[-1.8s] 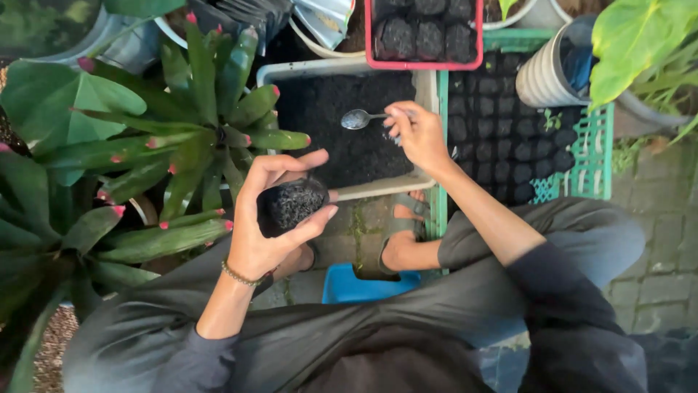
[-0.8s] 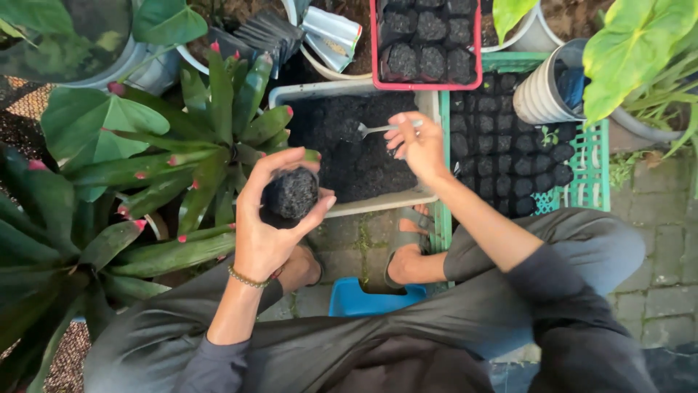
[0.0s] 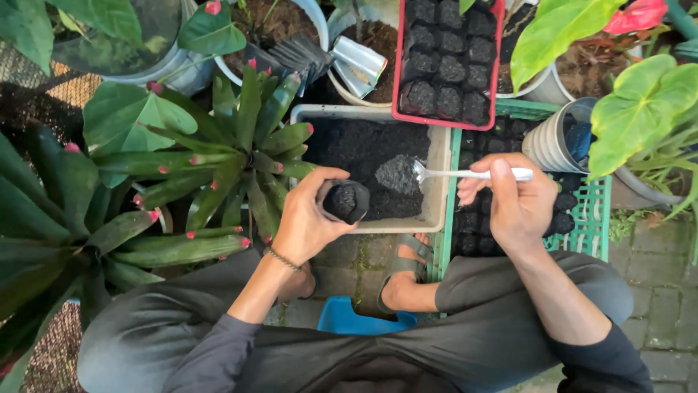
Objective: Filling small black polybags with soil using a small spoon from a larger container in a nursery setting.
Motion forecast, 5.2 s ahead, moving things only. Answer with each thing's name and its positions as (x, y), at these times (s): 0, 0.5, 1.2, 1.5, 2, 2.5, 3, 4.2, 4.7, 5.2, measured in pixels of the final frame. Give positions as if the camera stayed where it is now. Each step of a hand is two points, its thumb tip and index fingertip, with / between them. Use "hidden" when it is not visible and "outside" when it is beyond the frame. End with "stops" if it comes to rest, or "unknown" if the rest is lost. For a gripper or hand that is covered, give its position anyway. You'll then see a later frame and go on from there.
small black polybag with soil: (345, 202) (358, 213) (352, 220) (349, 218) (346, 208) (350, 206) (351, 220) (349, 221) (346, 214) (351, 209)
small metal spoon: (449, 174) (395, 207) (383, 232) (382, 234) (383, 220) (384, 219) (388, 225) (370, 233) (388, 230) (376, 235)
left hand: (354, 224)/(347, 177) (363, 235)/(361, 185) (363, 240)/(362, 189) (361, 241)/(360, 188) (362, 230)/(356, 186) (367, 226)/(359, 175) (368, 238)/(344, 198) (371, 236)/(364, 194) (362, 227)/(340, 189) (369, 231)/(356, 175)
right hand: (500, 160)/(476, 166) (413, 204)/(405, 208) (402, 264)/(399, 249) (414, 278)/(407, 260) (412, 261)/(407, 244) (396, 257)/(401, 251) (411, 265)/(409, 255) (408, 269)/(399, 257) (415, 268)/(411, 261) (394, 273)/(399, 272)

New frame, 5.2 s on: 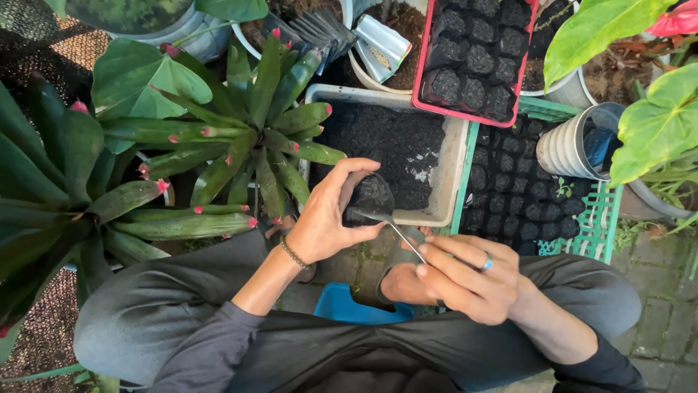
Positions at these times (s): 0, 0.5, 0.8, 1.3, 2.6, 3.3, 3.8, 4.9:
small black polybag with soil: (368, 201) (357, 202) (355, 210) (323, 201) (353, 194) (366, 211) stops
small metal spoon: (399, 231) (467, 174) (430, 133) (396, 164) (470, 175) (409, 217) (410, 223) (396, 238)
left hand: (385, 225)/(377, 166) (380, 218)/(366, 170) (379, 222)/(371, 172) (355, 212)/(335, 159) (369, 211)/(357, 173) (387, 222)/(382, 184) (383, 231)/(384, 181) (383, 231)/(380, 185)
right hand: (417, 273)/(420, 272) (537, 193)/(507, 186) (459, 136)/(450, 133) (411, 161)/(404, 161) (524, 169)/(506, 163) (426, 246)/(421, 244) (436, 271)/(432, 256) (424, 285)/(416, 274)

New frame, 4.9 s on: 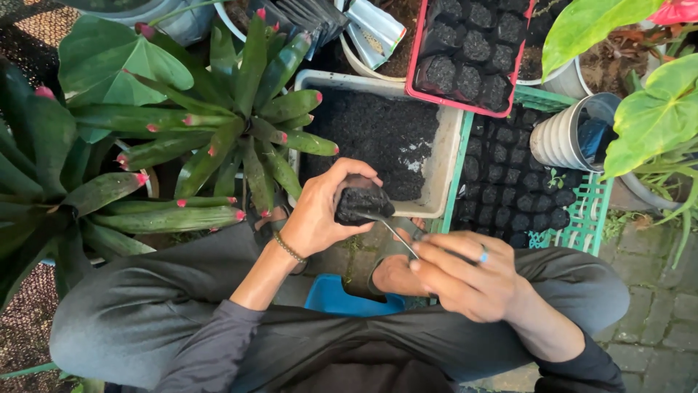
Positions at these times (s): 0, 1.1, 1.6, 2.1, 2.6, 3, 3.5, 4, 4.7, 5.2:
small black polybag with soil: (363, 204) (362, 204) (363, 206) (363, 201) (362, 204) (360, 202) (365, 204) (364, 205) (318, 177) (309, 168)
small metal spoon: (393, 230) (393, 229) (395, 221) (395, 232) (394, 224) (403, 222) (401, 221) (396, 227) (391, 153) (373, 163)
left hand: (377, 222)/(375, 175) (378, 219)/(371, 172) (378, 221)/(374, 172) (369, 224)/(367, 172) (376, 225)/(376, 173) (375, 221)/(371, 174) (379, 222)/(374, 174) (380, 221)/(371, 174) (349, 187)/(321, 136) (336, 175)/(313, 130)
right hand: (422, 280)/(412, 267) (427, 277)/(411, 264) (407, 252)/(409, 254) (422, 277)/(417, 273) (414, 262)/(412, 257) (430, 271)/(428, 253) (422, 260)/(418, 254) (434, 266)/(410, 263) (403, 148)/(398, 149) (387, 156)/(381, 158)

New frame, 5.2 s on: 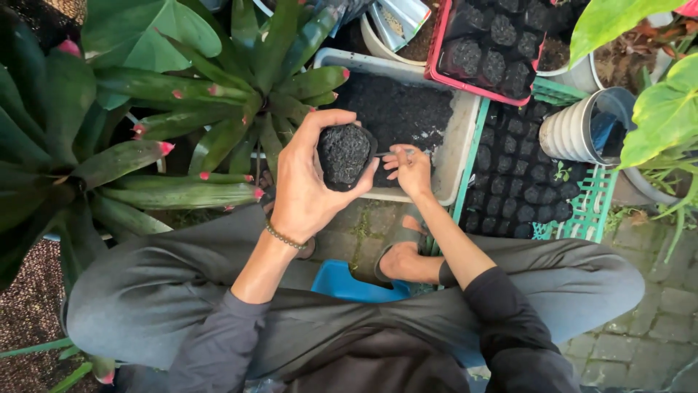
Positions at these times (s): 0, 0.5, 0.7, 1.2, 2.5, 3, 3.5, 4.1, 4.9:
small black polybag with soil: (345, 155) (352, 163) (371, 168) (381, 190) (387, 196) (380, 192) (386, 193) (384, 197) (366, 186)
small metal spoon: (384, 154) (426, 122) (484, 125) (439, 196) (425, 224) (435, 215) (430, 220) (449, 218) (388, 186)
left hand: (371, 164)/(353, 116) (374, 179)/(359, 129) (378, 194)/(374, 140) (396, 204)/(400, 160) (389, 215)/(398, 167) (390, 214)/(382, 160) (390, 223)/(392, 164) (392, 219)/(397, 164) (398, 201)/(389, 151)
right hand: (399, 147)/(392, 149) (465, 115)/(448, 114) (542, 114)/(520, 114) (460, 224)/(453, 219) (453, 271)/(441, 259) (460, 262)/(452, 257) (450, 258)/(448, 256) (481, 280)/(485, 268) (392, 192)/(389, 190)

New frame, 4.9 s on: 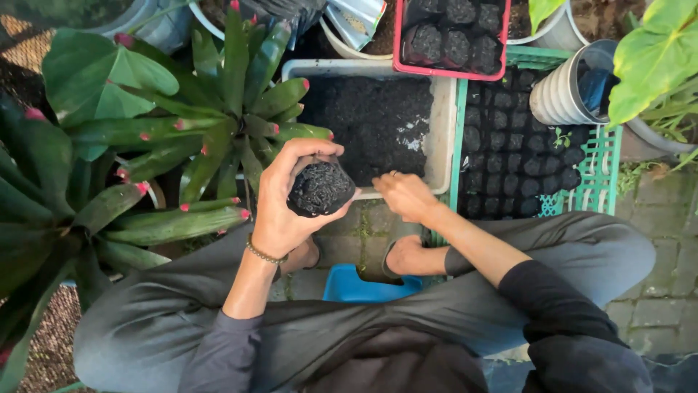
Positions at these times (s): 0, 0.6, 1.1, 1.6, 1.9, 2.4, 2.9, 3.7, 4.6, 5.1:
small black polybag with soil: (321, 188) (333, 185) (382, 221) (363, 224) (323, 238) (306, 247) (307, 252) (350, 222) (396, 214) (393, 225)
left hand: (356, 197)/(336, 150) (363, 194)/(345, 152) (402, 239)/(400, 197) (379, 241)/(376, 197) (326, 224)/(335, 220) (304, 228)/(314, 226) (305, 231)/(314, 228) (370, 239)/(358, 195) (414, 232)/(404, 181) (411, 241)/(405, 190)
right hand: (382, 187)/(379, 185) (387, 189)/(385, 180) (390, 157)/(395, 154) (497, 105)/(494, 104) (500, 67)/(501, 61) (488, 50)/(488, 54) (489, 49)/(490, 49) (551, 38)/(550, 34) (454, 215)/(455, 206) (405, 228)/(398, 225)

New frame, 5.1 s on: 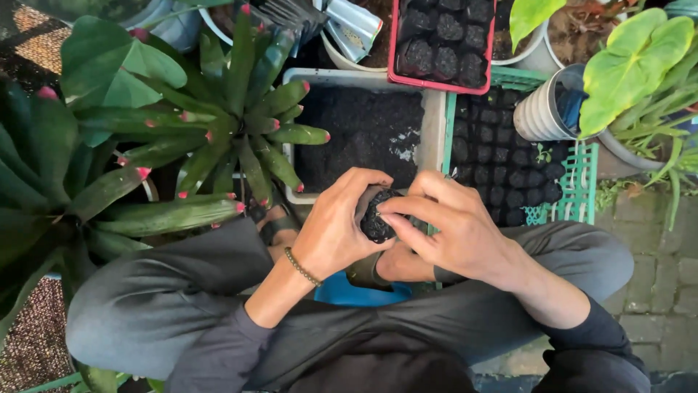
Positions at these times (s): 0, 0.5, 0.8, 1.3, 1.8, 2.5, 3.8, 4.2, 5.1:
left hand: (396, 231)/(391, 180) (399, 232)/(393, 185) (397, 237)/(393, 185) (395, 238)/(387, 184) (392, 233)/(388, 185) (390, 233)/(387, 183) (382, 217)/(390, 180) (387, 223)/(390, 180) (389, 239)/(391, 185)
right hand: (389, 213)/(382, 210) (390, 213)/(386, 206) (394, 212)/(390, 212) (401, 242)/(392, 226) (389, 248)/(388, 221) (388, 243)/(388, 211) (381, 242)/(385, 209) (380, 243)/(383, 208) (376, 270)/(374, 217)

